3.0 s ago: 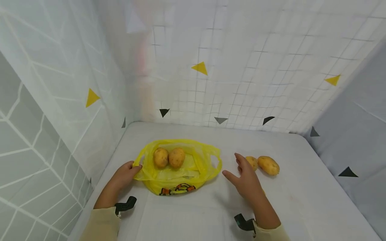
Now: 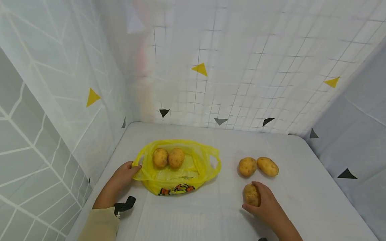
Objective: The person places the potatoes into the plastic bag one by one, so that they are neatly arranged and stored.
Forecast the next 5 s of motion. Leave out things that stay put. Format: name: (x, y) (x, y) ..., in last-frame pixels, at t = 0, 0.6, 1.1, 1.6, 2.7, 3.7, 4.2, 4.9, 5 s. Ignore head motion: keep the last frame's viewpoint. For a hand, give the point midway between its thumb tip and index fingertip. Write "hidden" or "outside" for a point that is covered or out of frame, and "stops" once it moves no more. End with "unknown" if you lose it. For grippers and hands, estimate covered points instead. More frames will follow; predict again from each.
brownish potato: (252, 196) (251, 194) (247, 186) (237, 176) (225, 164) (216, 152) (207, 149) (195, 144) (194, 145)
right hand: (250, 193) (251, 190) (247, 183) (239, 172) (227, 161) (218, 150) (209, 147) (198, 142) (197, 142)

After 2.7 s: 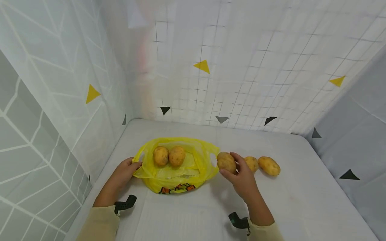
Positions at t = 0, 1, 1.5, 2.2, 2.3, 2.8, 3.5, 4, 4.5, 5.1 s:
brownish potato: (227, 163) (218, 152) (209, 149) (197, 143) (196, 144) (194, 150) (192, 156) stops
right hand: (229, 160) (220, 149) (211, 146) (200, 141) (199, 141) (196, 147) (194, 152) stops

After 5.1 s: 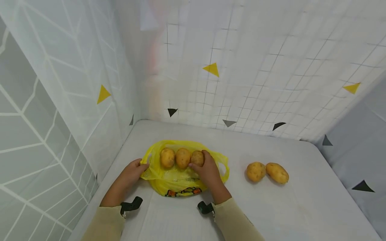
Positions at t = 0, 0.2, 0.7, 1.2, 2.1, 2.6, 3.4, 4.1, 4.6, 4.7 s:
right hand: (200, 156) (201, 157) (203, 155) (205, 153) (226, 148) (236, 152) (254, 161) (257, 164) (259, 166) (259, 167)

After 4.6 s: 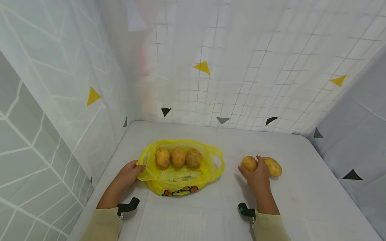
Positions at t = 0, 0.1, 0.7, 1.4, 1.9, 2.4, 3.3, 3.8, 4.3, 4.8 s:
round yellow potato: (250, 165) (250, 165) (249, 165) (250, 164) (248, 164) (244, 162) (245, 158) (239, 153) (223, 152) (207, 154)
right hand: (253, 162) (253, 162) (253, 163) (254, 163) (252, 162) (249, 161) (250, 155) (244, 150) (229, 149) (212, 152)

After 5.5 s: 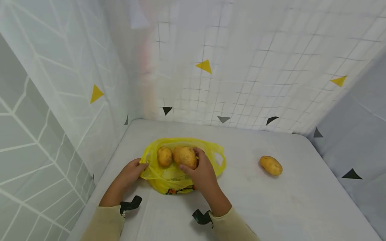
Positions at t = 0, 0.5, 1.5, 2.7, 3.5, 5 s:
round yellow potato: (187, 159) (181, 163) (176, 169) (173, 173) stops
right hand: (190, 156) (183, 161) (178, 170) (176, 173) (183, 166) (231, 152)

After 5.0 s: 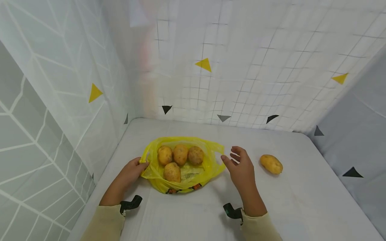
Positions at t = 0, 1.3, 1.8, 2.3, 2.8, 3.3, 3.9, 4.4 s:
right hand: (231, 151) (276, 158) (278, 161) stops

